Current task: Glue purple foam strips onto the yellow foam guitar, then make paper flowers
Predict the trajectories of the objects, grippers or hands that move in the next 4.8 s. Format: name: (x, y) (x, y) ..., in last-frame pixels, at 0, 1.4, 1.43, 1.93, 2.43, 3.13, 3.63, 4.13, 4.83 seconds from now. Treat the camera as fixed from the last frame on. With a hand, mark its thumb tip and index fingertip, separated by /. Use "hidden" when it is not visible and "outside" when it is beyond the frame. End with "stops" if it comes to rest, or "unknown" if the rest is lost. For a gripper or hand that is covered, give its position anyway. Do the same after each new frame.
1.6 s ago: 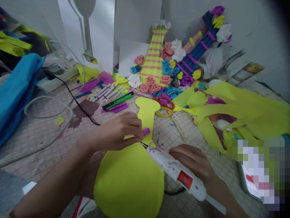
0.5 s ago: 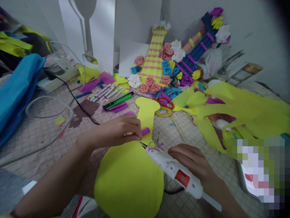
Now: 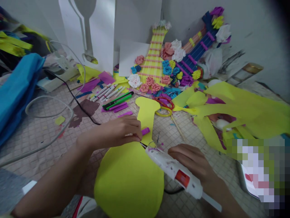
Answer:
white hot glue gun: (174, 170) (173, 171) (173, 171) (174, 170) (175, 170) (181, 154) (187, 147) (199, 134) (217, 130)
left hand: (142, 140)/(141, 144) (142, 140)/(142, 144) (142, 140)/(142, 144) (140, 138)/(140, 142) (130, 131)/(133, 135) (120, 119)/(118, 127) unknown
right hand: (175, 170)/(168, 163) (175, 171)/(168, 164) (175, 171)/(168, 164) (175, 171)/(167, 163) (176, 168)/(168, 162) (181, 156)/(177, 153) (182, 151)/(181, 149) (187, 138)/(187, 139) (199, 135)/(196, 135)

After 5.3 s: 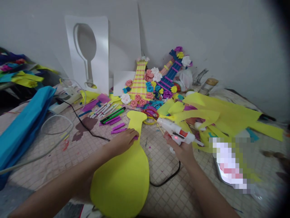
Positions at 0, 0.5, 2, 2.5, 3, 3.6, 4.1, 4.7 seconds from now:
white hot glue gun: (177, 131) (174, 132) hidden (152, 135) (170, 131) (174, 131) (191, 124) (213, 121)
purple foam strip: (135, 137) (135, 136) (128, 139) (125, 137) (131, 146) (134, 147) (136, 123) (136, 129)
left hand: (135, 138)/(139, 139) (137, 137)/(142, 135) (132, 141)/(131, 140) (128, 139)/(127, 138) (132, 147)/(135, 145) (135, 149)/(138, 144) (138, 118)/(143, 122) (135, 125)/(140, 127)

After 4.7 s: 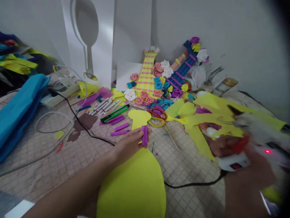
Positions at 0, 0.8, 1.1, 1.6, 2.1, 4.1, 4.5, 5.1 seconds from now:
white hot glue gun: (256, 138) (212, 152) (205, 160) (197, 149) (193, 152) (196, 165) (197, 164) hidden
purple foam strip: (145, 136) (152, 143) (147, 141) (159, 163) (161, 166) (151, 146) stops
left hand: (144, 131)/(150, 134) (153, 145)/(154, 144) (146, 139)/(152, 139) (163, 160)/(163, 169) (164, 163)/(164, 172) (150, 148)/(152, 140) stops
right hand: (246, 146)/(235, 145) (190, 154)/(189, 160) (187, 161)/(186, 165) (174, 155)/(176, 155) (170, 154)/(168, 156) (176, 169)/(180, 175) (176, 172)/(180, 178) unknown

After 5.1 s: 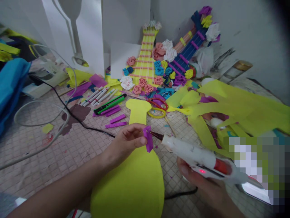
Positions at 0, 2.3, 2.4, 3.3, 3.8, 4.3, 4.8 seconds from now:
white hot glue gun: hidden (197, 163) (197, 163) (198, 162) (198, 162) (197, 161) (205, 138)
purple foam strip: (148, 139) (139, 129) (139, 129) (143, 132) (142, 131) (138, 128) (129, 117)
left hand: (147, 141)/(149, 132) (137, 129)/(140, 122) (137, 129)/(140, 122) (141, 132)/(144, 128) (140, 132)/(143, 126) (136, 127)/(140, 123) (127, 117)/(129, 112)

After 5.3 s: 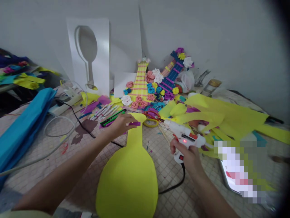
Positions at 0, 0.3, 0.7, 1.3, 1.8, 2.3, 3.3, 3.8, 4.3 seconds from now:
left hand: (139, 126)/(140, 124) (138, 126)/(140, 125) (138, 126)/(140, 125) (139, 126)/(140, 124) (139, 126)/(141, 124) (138, 123)/(139, 122) (138, 126)/(141, 127) (135, 126)/(140, 126) (138, 133)/(141, 128)
right hand: (172, 140)/(175, 151) (173, 140)/(175, 150) (173, 140)/(175, 150) (173, 139)/(175, 149) (173, 139)/(175, 149) (173, 139)/(174, 148) (171, 139)/(172, 145) (172, 139)/(173, 147) (171, 139)/(173, 148)

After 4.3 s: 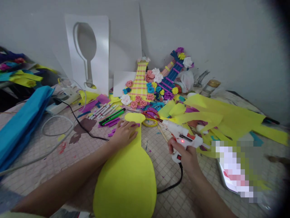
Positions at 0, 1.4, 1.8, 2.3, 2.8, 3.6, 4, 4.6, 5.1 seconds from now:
white hot glue gun: (182, 135) (170, 140) (175, 144) (195, 148) (213, 147) (214, 143) (206, 140) (198, 139) (197, 140)
yellow foam guitar cutout: (127, 175) (125, 177) (128, 185) (123, 198) (132, 157) (129, 165) stops
purple foam strip: (137, 125) (136, 125) (143, 125) (140, 129) (139, 111) (131, 119) stops
left hand: (137, 133)/(140, 128) (130, 139)/(130, 130) (137, 143)/(136, 132) (131, 153)/(128, 141) (140, 123)/(138, 119) (122, 126)/(125, 123) (114, 136)/(118, 127) (114, 131)/(120, 128) (109, 125)/(115, 121)
right hand: (171, 139)/(173, 149) (168, 133)/(161, 139) (174, 136)/(166, 144) (203, 145)/(194, 155) (223, 148)/(209, 152) (222, 145)/(213, 151) (214, 142)/(204, 147) (202, 141)/(195, 144) (201, 139)/(193, 139)

